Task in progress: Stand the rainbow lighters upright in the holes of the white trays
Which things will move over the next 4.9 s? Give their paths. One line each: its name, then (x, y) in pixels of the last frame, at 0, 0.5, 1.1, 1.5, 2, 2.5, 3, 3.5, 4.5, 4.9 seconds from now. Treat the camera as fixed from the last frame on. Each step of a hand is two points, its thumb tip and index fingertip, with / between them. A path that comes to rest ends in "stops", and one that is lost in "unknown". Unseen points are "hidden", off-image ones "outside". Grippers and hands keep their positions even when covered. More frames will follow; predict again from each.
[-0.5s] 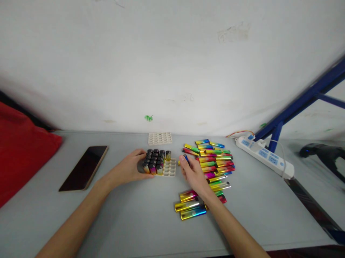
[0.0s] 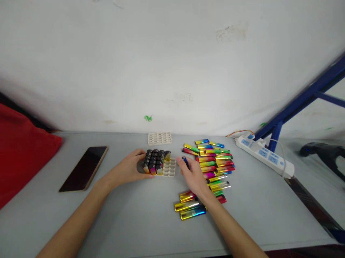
blue and gold lighter: (185, 161) (173, 164) (168, 159) (167, 157) stops
red and gold lighter: (190, 151) (190, 151) (190, 151) (190, 151) (189, 151) (182, 151) (180, 163) (176, 162) (167, 163) (166, 161)
right hand: (176, 157)/(182, 169) (171, 160)/(175, 167) (169, 162)/(171, 161) (193, 151)/(191, 149) (188, 153)/(188, 152) (181, 144)/(182, 151) (176, 152)/(182, 169) (178, 151)/(171, 163) (168, 166)/(174, 169) (192, 154)/(188, 149)

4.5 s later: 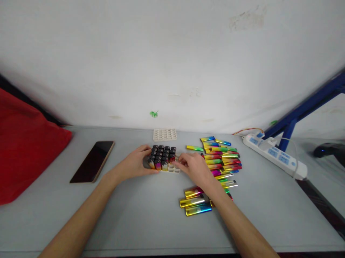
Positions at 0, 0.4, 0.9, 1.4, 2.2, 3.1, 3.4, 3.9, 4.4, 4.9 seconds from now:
green and gold lighter: (195, 148) (194, 148) (191, 151) (188, 154) (182, 158) (172, 160) stops
red and gold lighter: hidden hidden (210, 157) (210, 157) (210, 157) (210, 157) (206, 158) (204, 153) (197, 156) (191, 159)
right hand: (173, 163)/(178, 166) (197, 152)/(193, 147) (193, 146)/(191, 144) (180, 151)/(180, 161) (179, 157)/(179, 165) (177, 163)/(180, 162) (199, 163)/(199, 156) (200, 149)/(198, 150) unknown

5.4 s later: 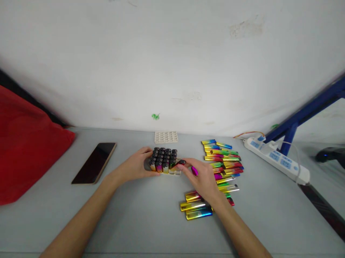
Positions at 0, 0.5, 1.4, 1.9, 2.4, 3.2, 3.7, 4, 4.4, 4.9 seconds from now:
red and gold lighter: (177, 166) (175, 167) (170, 169) stops
magenta and gold lighter: (193, 196) (193, 196) (193, 196) (193, 196) (194, 194) (198, 160) (195, 160) (197, 164) (191, 159) (181, 157)
right hand: (177, 166)/(176, 165) (172, 171)/(173, 170) (203, 165)/(204, 168) (206, 195)/(204, 193) (203, 196)/(200, 192) (197, 152)/(192, 155) (186, 156)/(192, 171) (185, 160)/(194, 172) (186, 155)/(183, 163) (179, 158)/(180, 161)

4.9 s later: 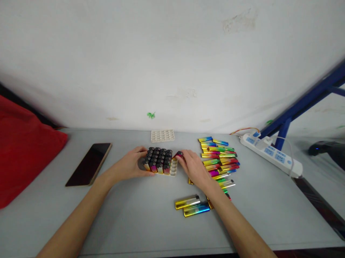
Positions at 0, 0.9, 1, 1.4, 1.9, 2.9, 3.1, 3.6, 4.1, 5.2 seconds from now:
green and gold lighter: hidden (188, 158) (190, 153) (192, 159) (192, 156) (183, 163) (178, 160) (175, 157) stops
magenta and gold lighter: (191, 180) (191, 180) (191, 180) (191, 180) (191, 180) (191, 180) (191, 180) (191, 180) (185, 165) (190, 162)
right hand: (176, 157)/(177, 159) (191, 158)/(189, 158) (192, 154)/(190, 153) (193, 147)/(190, 154) (184, 152)/(186, 165) (179, 158)/(187, 168) (178, 161)/(178, 164) (182, 159)/(187, 163) (179, 166)/(179, 166) (188, 148)/(187, 167)

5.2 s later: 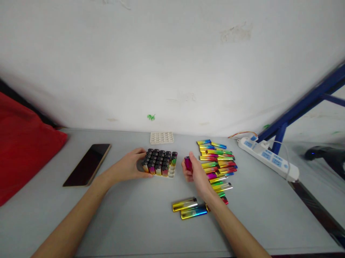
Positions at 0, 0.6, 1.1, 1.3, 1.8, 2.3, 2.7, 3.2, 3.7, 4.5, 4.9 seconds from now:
magenta and gold lighter: (188, 163) (175, 163) (173, 165) stops
silver and gold lighter: (184, 204) (184, 204) (184, 204) (184, 204) (183, 190) (190, 158) (188, 160) (190, 161) (187, 163) (172, 169) (172, 168)
right hand: (187, 150)/(185, 169) (177, 162)/(177, 168) (172, 168)/(176, 167) (179, 189)/(181, 189) (187, 187)/(183, 187) (192, 146)/(187, 153) (182, 156)/(188, 172) (182, 158)/(188, 171) (181, 161)/(186, 172) (173, 172)/(176, 172) (187, 202)/(186, 196)

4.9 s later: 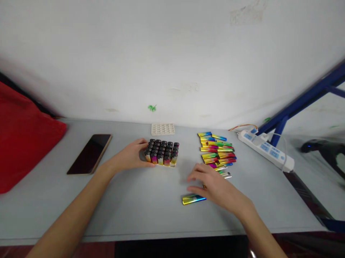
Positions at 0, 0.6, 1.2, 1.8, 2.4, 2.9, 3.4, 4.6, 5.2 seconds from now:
white tray with lighters: (162, 157) (161, 157) (161, 157) (162, 157) (161, 157) (160, 157) hidden (168, 136) (168, 136)
empty white tray: (163, 129) (163, 129) (163, 129) (163, 129) (163, 129) (163, 129) (162, 129) (161, 175) (178, 157)
blue and gold lighter: (169, 147) (169, 147) (169, 147) (169, 147) (169, 147) (169, 147) hidden (174, 127) (174, 127)
red and gold lighter: (169, 150) (169, 150) (169, 150) (169, 150) (169, 150) (169, 150) hidden (174, 130) (174, 130)
green and gold lighter: (168, 153) (168, 153) (168, 153) (168, 153) (168, 153) (168, 153) hidden (174, 132) (174, 132)
red and gold lighter: (167, 161) (167, 161) (167, 161) (167, 161) (167, 161) (167, 161) hidden (174, 138) (174, 138)
magenta and gold lighter: (176, 145) (176, 145) (176, 145) (176, 145) (176, 145) (176, 145) hidden (180, 125) (180, 125)
green and gold lighter: (176, 148) (176, 148) (176, 148) (176, 148) (176, 148) (176, 148) hidden (179, 127) (179, 127)
magenta and gold lighter: (175, 151) (175, 151) (175, 151) (175, 151) (175, 151) (175, 151) hidden (179, 130) (179, 130)
silver and gold lighter: (174, 158) (174, 158) (174, 158) (174, 158) (174, 158) (174, 158) hidden (179, 132) (179, 132)
blue and gold lighter: (194, 199) (193, 162) (194, 151) (190, 157) (178, 163) (172, 162) hidden (180, 137) (180, 137)
right hand: (187, 190)/(186, 184) (192, 156)/(190, 159) (189, 148)/(191, 159) (182, 153)/(188, 164) (177, 164)/(177, 167) (172, 170)/(177, 173) (172, 136)/(168, 134) (215, 171)/(208, 164) (219, 137)/(222, 136)

